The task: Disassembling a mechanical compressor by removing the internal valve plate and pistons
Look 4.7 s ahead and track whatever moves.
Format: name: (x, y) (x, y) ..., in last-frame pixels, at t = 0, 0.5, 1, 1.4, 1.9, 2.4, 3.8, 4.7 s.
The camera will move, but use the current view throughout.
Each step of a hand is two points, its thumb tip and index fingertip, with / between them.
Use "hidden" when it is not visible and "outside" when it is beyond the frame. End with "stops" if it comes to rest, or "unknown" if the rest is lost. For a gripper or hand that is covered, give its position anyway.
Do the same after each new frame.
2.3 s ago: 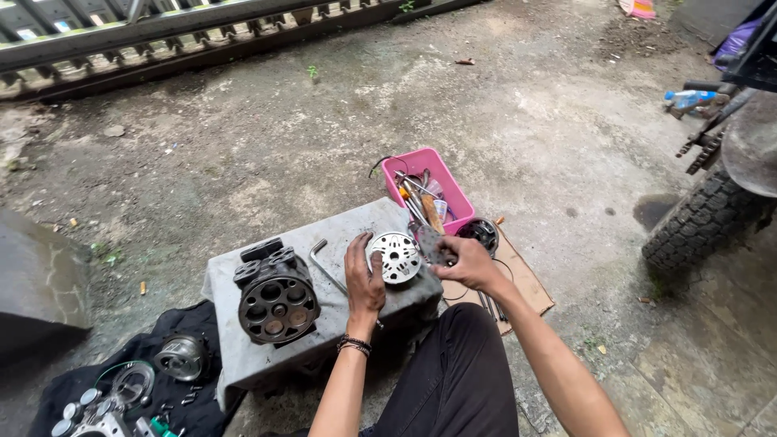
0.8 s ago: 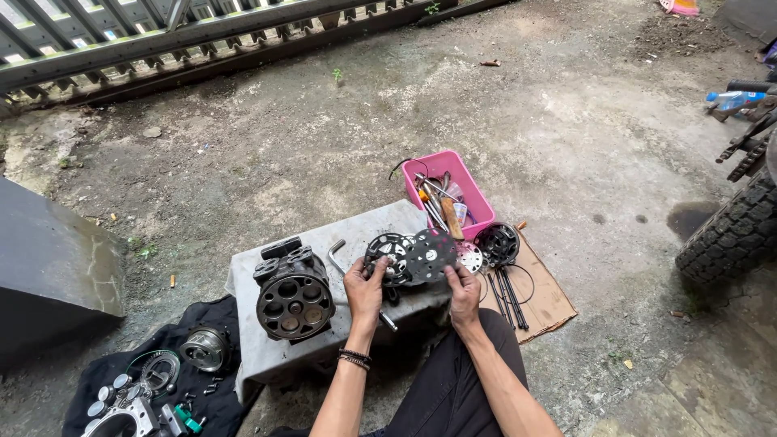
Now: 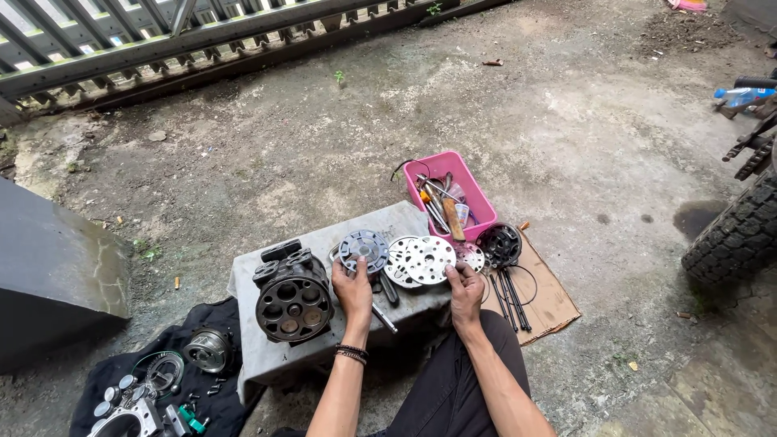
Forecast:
silver perforated valve plate: (430, 260) (444, 254) (455, 252) (457, 250) (456, 250) (455, 249) (453, 252) (434, 257)
left hand: (362, 257)/(352, 253) (376, 261)/(340, 243) (392, 256)/(383, 237) (427, 281)/(405, 252) (426, 281)/(406, 257) (424, 273)/(411, 266) (431, 266)/(421, 250) (366, 269)/(372, 255)
right hand: (448, 265)/(447, 267) (467, 263)/(463, 262) (474, 262)/(473, 263) (476, 260)/(477, 261) (476, 259)/(476, 261) (475, 260)/(474, 261) (473, 260)/(471, 262) (453, 264)/(452, 266)

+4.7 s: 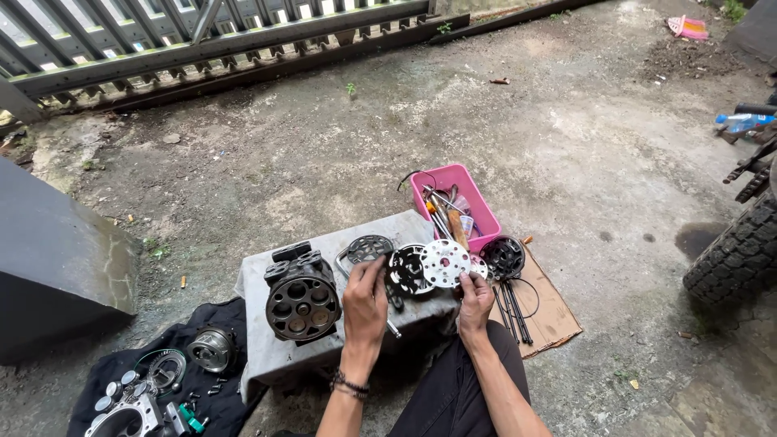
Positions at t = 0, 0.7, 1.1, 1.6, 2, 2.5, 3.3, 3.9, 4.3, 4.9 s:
thin slotted reed valve disc: (412, 268) (305, 360) (297, 342) (303, 337) (315, 350) (325, 358) (321, 355) (313, 359) (311, 359) (307, 328)
silver perforated valve plate: (446, 263) (399, 275) (418, 281) stops
left hand: (382, 270)/(388, 257) (288, 359)/(269, 344) (272, 350)/(255, 339) (275, 349)/(272, 334) (290, 360)/(285, 345) (296, 368)/(298, 351) (293, 365)/(292, 346) (283, 365)/(287, 350) (284, 361)/(283, 350) (282, 344)/(284, 335)
right hand: (464, 271)/(462, 273) (419, 281)/(429, 275) (342, 329)/(338, 329) (346, 323)/(343, 325) (349, 337)/(349, 339) (358, 347)/(357, 349) (356, 342)/(355, 344) (359, 355)/(342, 341) (343, 352)/(336, 343) (341, 323)/(343, 314)

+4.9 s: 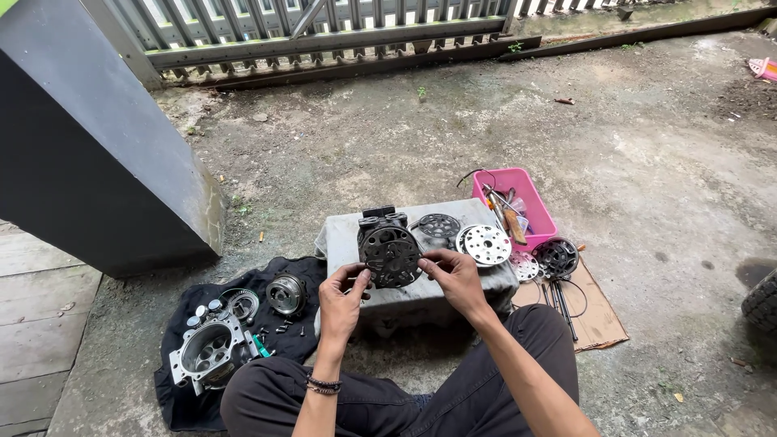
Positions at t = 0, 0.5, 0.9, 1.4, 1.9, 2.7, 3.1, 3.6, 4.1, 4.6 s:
thin slotted reed valve disc: (392, 261) (391, 251) (391, 245) (392, 276) (389, 266) (387, 253) (388, 253) (389, 255) (396, 269) (349, 298)
left hand: (368, 272)/(369, 267) (366, 261)/(364, 256) (363, 246)/(362, 240) (368, 285)/(365, 279) (364, 274)/(362, 268) (363, 259)/(360, 252) (363, 260)/(360, 253) (363, 263)/(362, 255) (387, 269)/(388, 269) (344, 288)/(339, 295)
right hand: (420, 263)/(420, 258) (417, 255)/(416, 247) (418, 241)/(416, 232) (419, 272)/(417, 266) (416, 267)/(415, 261) (412, 250)/(414, 246) (413, 251)/(415, 247) (414, 252)/(415, 248) (424, 264)/(423, 271) (448, 316)/(442, 315)

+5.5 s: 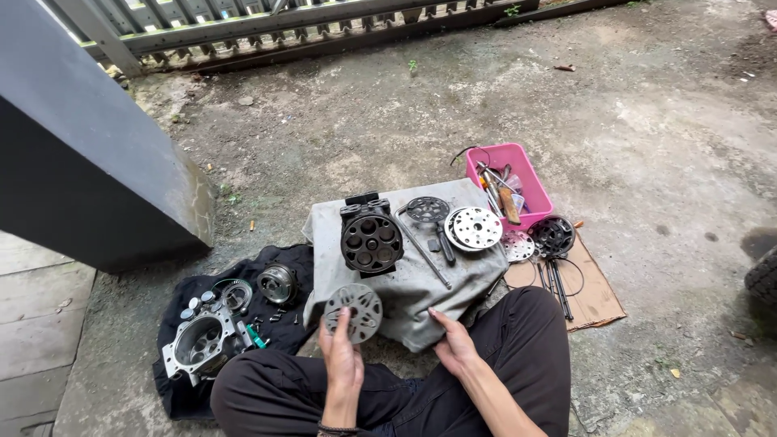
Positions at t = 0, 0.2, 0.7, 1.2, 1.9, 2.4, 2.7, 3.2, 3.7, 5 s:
thin slotted reed valve disc: (353, 312) (374, 314) (420, 303) hidden hidden hidden (403, 295) (394, 296) (410, 302) (433, 305)
left hand: (347, 312)/(346, 301) (368, 311)/(368, 298) (429, 309)/(416, 275) (417, 297)/(412, 274) (405, 297)/(406, 282) (399, 294)/(407, 278) (404, 306)/(420, 297) (381, 293)/(405, 280) (387, 288)/(401, 287) (458, 303)/(418, 272)
right hand: (432, 312)/(425, 310) (442, 318)/(437, 318) (436, 326)/(422, 314) (439, 328)/(417, 309) (434, 333)/(425, 318) (436, 354)/(423, 357) (424, 310)/(417, 331) (414, 338)/(414, 300) (423, 297)/(416, 272) (463, 286)/(453, 299)

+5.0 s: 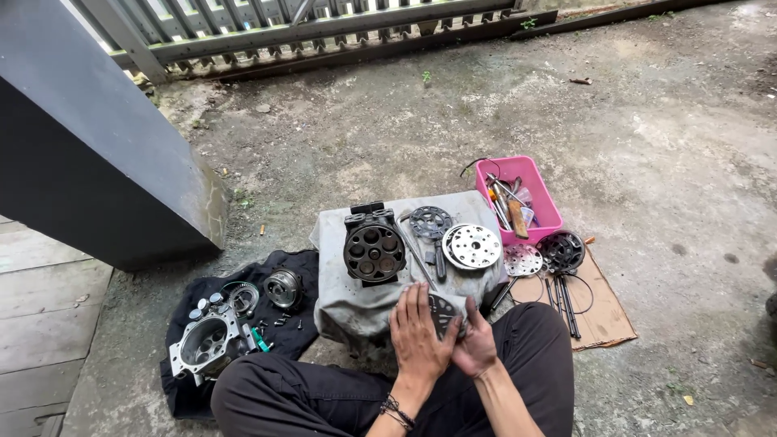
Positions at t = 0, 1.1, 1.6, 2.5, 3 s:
thin slotted reed valve disc: (437, 317) (405, 295) (418, 290) (418, 287) (402, 291)
light grey cloth: (414, 268) (417, 266) (406, 251) stops
left hand: (462, 316)/(422, 283) (398, 282)/(389, 270) (401, 283)/(396, 273) (386, 302)/(388, 295) (370, 299)/(372, 295)
right hand: (468, 299)/(457, 312) (440, 333)/(430, 344) (443, 344)/(445, 344) (439, 307)/(433, 295) (436, 292)/(431, 291)

